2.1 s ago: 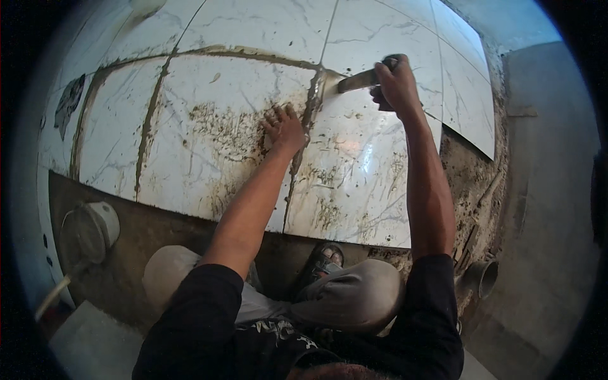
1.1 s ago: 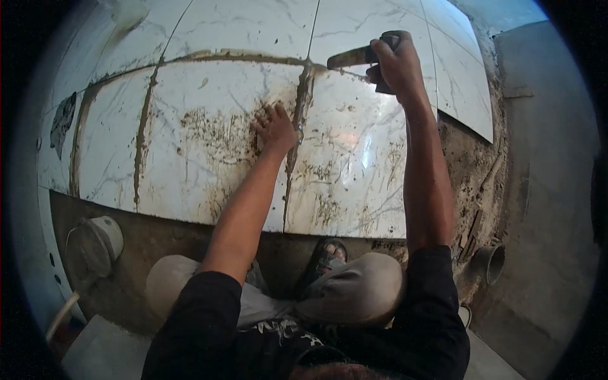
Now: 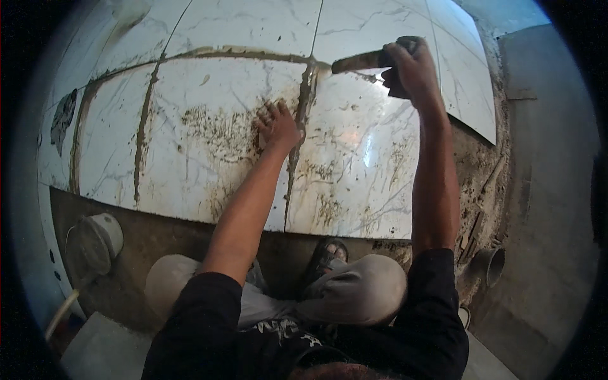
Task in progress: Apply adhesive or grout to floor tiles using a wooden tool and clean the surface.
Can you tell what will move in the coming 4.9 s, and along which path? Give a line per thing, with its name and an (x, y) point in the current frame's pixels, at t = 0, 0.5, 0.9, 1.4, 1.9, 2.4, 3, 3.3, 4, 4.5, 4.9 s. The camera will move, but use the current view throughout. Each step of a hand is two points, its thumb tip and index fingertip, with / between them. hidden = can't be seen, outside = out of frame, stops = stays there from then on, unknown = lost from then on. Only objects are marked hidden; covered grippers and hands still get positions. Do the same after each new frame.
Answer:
wooden-handled hammer: (371, 60) (359, 69) (364, 92) (370, 141) (378, 170) (370, 173) (382, 184) (383, 131) (374, 75) (416, 78) (433, 104)
left hand: (299, 133)/(279, 101) (297, 132)/(276, 101) (298, 130)/(278, 100) (300, 125)/(281, 97) (298, 126)/(279, 96) (298, 126)/(278, 95) (305, 130)/(294, 99) (327, 159)/(331, 136) (340, 155)/(329, 139) (344, 160)/(333, 141) (338, 160)/(325, 140)
right hand: (385, 47)/(391, 48) (374, 49)/(381, 49) (381, 70)/(387, 69) (387, 130)/(393, 121) (399, 169)/(404, 159) (390, 172)/(396, 162) (394, 185)/(400, 175) (399, 119)/(405, 114) (386, 58)/(393, 58) (439, 66)/(439, 69) (453, 87)/(455, 90)

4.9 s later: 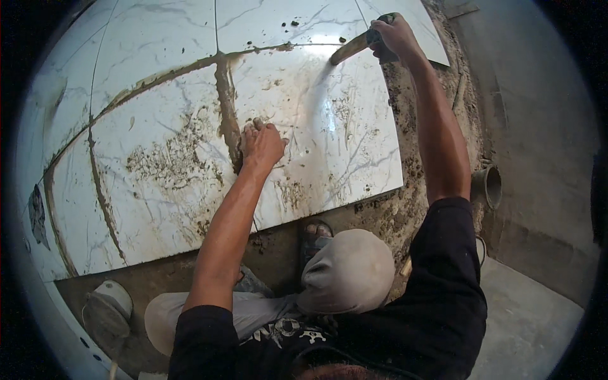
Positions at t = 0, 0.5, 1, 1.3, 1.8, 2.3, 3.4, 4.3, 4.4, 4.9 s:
wooden-handled hammer: (361, 43) (324, 46) (258, 55) (264, 48) (249, 57) (263, 79) (307, 188) (363, 252) (365, 254) (364, 275)
left hand: (285, 138)/(265, 124) (289, 137)/(269, 125) (290, 137)/(271, 125) (288, 138)/(269, 123) (291, 136)/(271, 124) (278, 135)/(268, 127) (263, 131)/(266, 129) (191, 127)/(180, 113) (194, 127)/(184, 113) (186, 117)/(176, 109)
right hand: (376, 18)/(381, 20) (330, 21)/(339, 21) (268, 27)/(282, 24) (276, 18)/(290, 15) (256, 27)/(270, 23) (284, 45)/(293, 40) (336, 167)/(339, 154) (362, 248)/(357, 241) (367, 250)/(361, 242) (424, 213)/(432, 211)

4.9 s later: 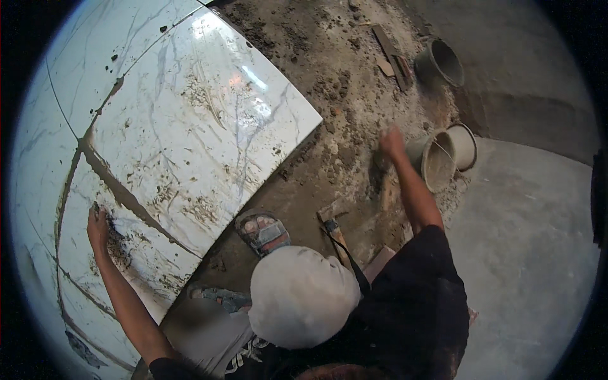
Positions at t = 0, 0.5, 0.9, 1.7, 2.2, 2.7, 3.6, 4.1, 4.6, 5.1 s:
long wooden brush: outside outside outside outside (145, 17) (119, 75) (72, 161) (66, 166) (66, 191) (82, 217)
left hand: (102, 206)/(94, 202) (183, 137)/(178, 108) (168, 227)/(157, 209) (157, 255)/(143, 246) (156, 272)/(138, 244) (168, 313)/(140, 279) (191, 344)/(161, 313) (193, 352)/(161, 324) (194, 352)/(163, 325) (181, 354)/(150, 326)
right hand: (378, 129)/(386, 122) (361, 34)/(371, 29) (346, 16)/(361, 8) (341, 15)/(353, 14) (294, 36)/(310, 23) (205, 41)/(208, 30) (116, 102)/(109, 100) (143, 96)/(131, 92) (154, 102)/(139, 98) (188, 108)/(165, 105)

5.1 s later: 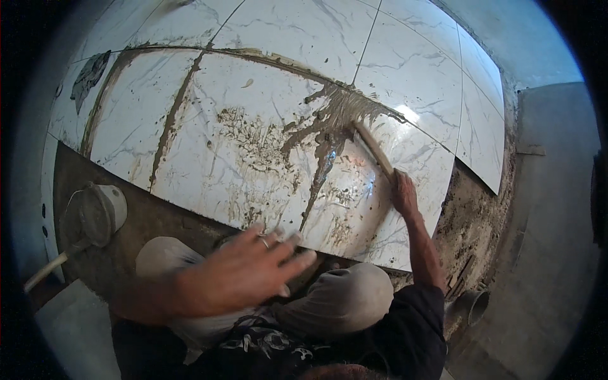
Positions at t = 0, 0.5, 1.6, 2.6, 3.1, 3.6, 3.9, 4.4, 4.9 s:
long wooden brush: (386, 165) (388, 158) (344, 127) (351, 126) (352, 127) (387, 167) (382, 127) (362, 160) (376, 153)
left hand: (283, 289)/(307, 250) (234, 232)/(248, 204) (234, 231)/(245, 206) (232, 228)/(245, 208) (237, 232)/(245, 208) stops
right hand: (396, 185)/(395, 167) (388, 159)/(393, 146) (342, 90)/(342, 86) (343, 83)/(347, 82) (342, 82)/(345, 83) (382, 156)/(391, 148) (381, 128)/(386, 113) (355, 151)/(353, 140) (372, 145)/(368, 131)

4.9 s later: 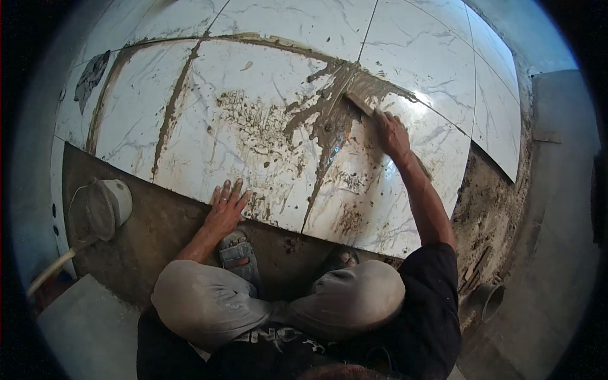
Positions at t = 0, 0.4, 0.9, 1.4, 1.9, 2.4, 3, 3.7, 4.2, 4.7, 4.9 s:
long wooden brush: (388, 133) (364, 201) (378, 114) (346, 132) (337, 231) (342, 227) (350, 221) (338, 235) (394, 266) (396, 295) (377, 317)
right hand: (383, 125)/(378, 109) (359, 202)/(352, 184) (370, 105)/(366, 89) (338, 128)/(329, 114) (338, 228)/(326, 214) (343, 221)/(333, 206) (343, 219)/(336, 204) (336, 237)/(324, 227) (386, 281)/(395, 275) (382, 293)/(395, 290) (382, 300)/(396, 293)

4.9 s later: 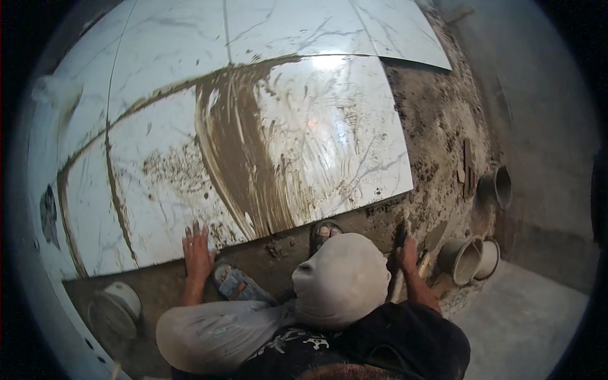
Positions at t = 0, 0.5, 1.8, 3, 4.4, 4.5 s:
long wooden brush: (401, 266) (420, 239) hidden hidden hidden hidden
translucent white plastic sheet: (57, 93) (57, 93) (57, 93) (64, 102) (84, 211) (136, 161)
left hand: (214, 252)/(204, 224) (214, 252)/(201, 226) (160, 217)/(151, 206) unknown
right hand: (397, 247)/(406, 233) (369, 208)/(371, 194) (167, 83)/(172, 69) (178, 77)/(181, 69) (154, 180)/(155, 178) (167, 180)/(168, 177)

